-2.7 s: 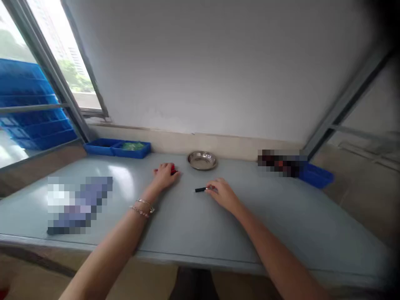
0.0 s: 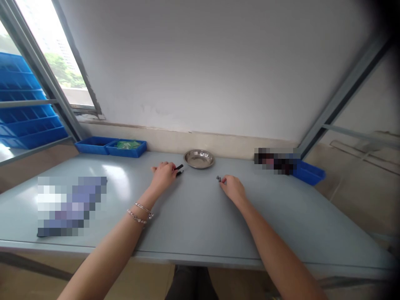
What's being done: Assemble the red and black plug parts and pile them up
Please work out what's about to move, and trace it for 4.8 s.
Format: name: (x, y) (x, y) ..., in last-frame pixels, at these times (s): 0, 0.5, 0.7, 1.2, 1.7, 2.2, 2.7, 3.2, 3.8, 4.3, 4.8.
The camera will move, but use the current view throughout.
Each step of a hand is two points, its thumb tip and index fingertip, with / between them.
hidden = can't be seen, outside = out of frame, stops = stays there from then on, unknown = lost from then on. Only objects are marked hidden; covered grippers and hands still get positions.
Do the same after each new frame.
black plug part: (179, 167) (202, 178) (203, 179) stops
small metal plug tip: (219, 178) (210, 177) (209, 177) (209, 179) stops
left hand: (177, 170)/(175, 171) (199, 182)/(198, 180) (201, 183)/(200, 182) (199, 184)/(200, 182) stops
right hand: (221, 183)/(222, 184) (210, 178)/(210, 178) (208, 179)/(208, 178) (208, 181)/(209, 178) (209, 182)/(208, 180) (208, 179)/(212, 187) (207, 182)/(207, 183) stops

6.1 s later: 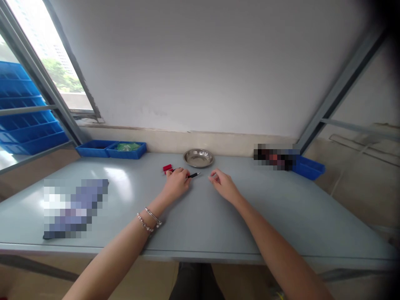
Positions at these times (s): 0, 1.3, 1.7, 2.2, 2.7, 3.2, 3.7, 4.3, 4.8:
black plug part: (193, 175) (183, 176) (182, 176) (178, 174) (178, 174) (178, 174) (178, 174) hidden hidden
red plug part: hidden hidden hidden hidden hidden (169, 171) (173, 165) (201, 178) (201, 178)
small metal plug tip: (199, 173) (188, 175) (187, 174) (184, 171) (184, 171) (184, 171) (184, 171) hidden hidden
small metal plug tip: hidden hidden hidden hidden (218, 176) (218, 176) (221, 174) (209, 176) (208, 178)
left hand: (189, 179)/(189, 178) (179, 179)/(179, 179) (178, 178)/(178, 179) (175, 173)/(176, 175) (165, 171)/(167, 172) (165, 173)/(166, 173) (170, 167)/(169, 169) (195, 180)/(196, 180) (196, 181)/(197, 181)
right hand: (210, 179)/(211, 178) (216, 178)/(213, 178) (217, 177)/(214, 178) (224, 173)/(223, 175) (219, 177)/(224, 179) (220, 178)/(222, 180) (219, 175)/(220, 176) (208, 177)/(209, 177) (209, 177)/(209, 177)

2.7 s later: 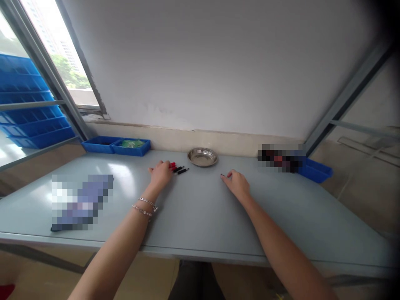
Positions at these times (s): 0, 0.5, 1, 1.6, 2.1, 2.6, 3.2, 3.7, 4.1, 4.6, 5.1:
red plug part: hidden (173, 169) (177, 163) (205, 177) stops
small metal plug tip: (222, 175) (222, 175) (225, 173) (213, 175) stops
left hand: (169, 168)/(171, 169) (169, 171)/(169, 171) (174, 165)/(173, 167) (199, 179)/(199, 178) stops
right hand: (223, 177)/(228, 179) (224, 178)/(226, 179) (223, 174)/(224, 176) (213, 176)/(213, 176) (213, 176)/(213, 176) (213, 177)/(213, 176) (212, 180)/(213, 178) (211, 180)/(212, 180) (211, 179)/(213, 185) (211, 180)/(211, 180) (211, 180)/(210, 180)

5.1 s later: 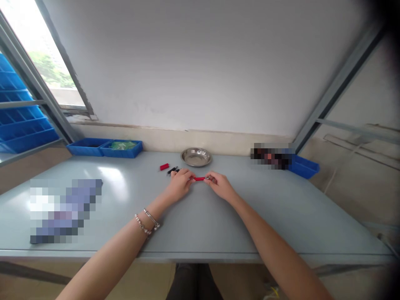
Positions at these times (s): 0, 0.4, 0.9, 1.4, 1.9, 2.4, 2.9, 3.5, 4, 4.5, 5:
red plug part: (199, 179) (199, 179) (199, 179) (199, 180) (199, 180) (199, 180) (191, 173) (176, 174) stops
small metal plug tip: (206, 178) (205, 178) (205, 179) (205, 180) (205, 180) (205, 180) (198, 173) (182, 171) stops
left hand: (193, 180)/(194, 180) (193, 180)/(195, 180) (194, 180)/(195, 180) (194, 180)/(195, 180) (194, 180)/(195, 179) (194, 180)/(195, 180) (185, 176)/(186, 176) (171, 176)/(173, 177) (164, 168)/(164, 169) (163, 172)/(164, 172) (161, 170)/(160, 168)
right hand: (205, 180)/(204, 180) (205, 180)/(204, 180) (206, 180)/(205, 183) (206, 180)/(208, 186) (206, 180)/(205, 184) (206, 181)/(207, 185) (214, 172)/(214, 174) (218, 176)/(219, 175) stops

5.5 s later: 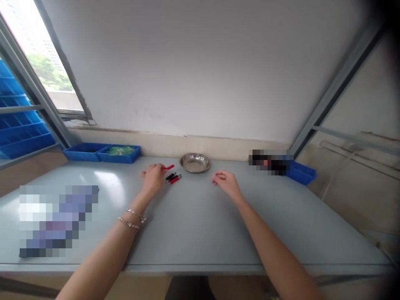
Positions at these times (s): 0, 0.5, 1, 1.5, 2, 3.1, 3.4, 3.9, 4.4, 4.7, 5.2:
red plug part: (169, 167) (197, 183) stops
small metal plug tip: (216, 175) (204, 183) stops
left hand: (165, 170)/(166, 172) (193, 184)/(192, 185) stops
right hand: (214, 177)/(213, 177) (204, 184)/(204, 183) (204, 186)/(204, 184) (204, 186)/(204, 186) (203, 185)/(207, 193) (204, 185)/(207, 194) (204, 187)/(204, 189) (205, 186)/(207, 193) stops

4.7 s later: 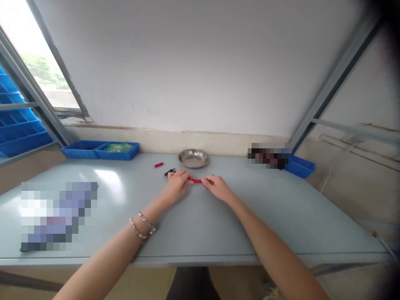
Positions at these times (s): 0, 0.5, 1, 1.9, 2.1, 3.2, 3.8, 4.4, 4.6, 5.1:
red plug part: (197, 181) (197, 180) (179, 174) (176, 177) (176, 177) (176, 177) (176, 177) (176, 177) (176, 177) hidden
red plug part: (159, 164) (159, 164) (159, 164) (159, 165) (158, 165) (164, 166) (170, 167) (176, 163) (177, 163) (194, 174)
small metal plug tip: (203, 181) (202, 180) (184, 172) (182, 173) (182, 173) (182, 173) (182, 173) (182, 173) (182, 173) hidden
left hand: (193, 181)/(192, 181) (192, 180)/(192, 181) (175, 177)/(174, 179) (158, 168)/(155, 165) (157, 167)/(155, 164) (160, 168)/(162, 165) (167, 169)/(170, 169) (173, 166)/(175, 166) (175, 166)/(177, 166) (189, 178)/(191, 174)
right hand: (203, 181)/(207, 188) (203, 180)/(205, 188) (217, 172)/(217, 175) (215, 177)/(213, 176) (215, 177)/(213, 176) (214, 177)/(213, 177) (214, 178)/(213, 178) (214, 178)/(212, 178) (214, 178)/(213, 178) (207, 171)/(207, 173)

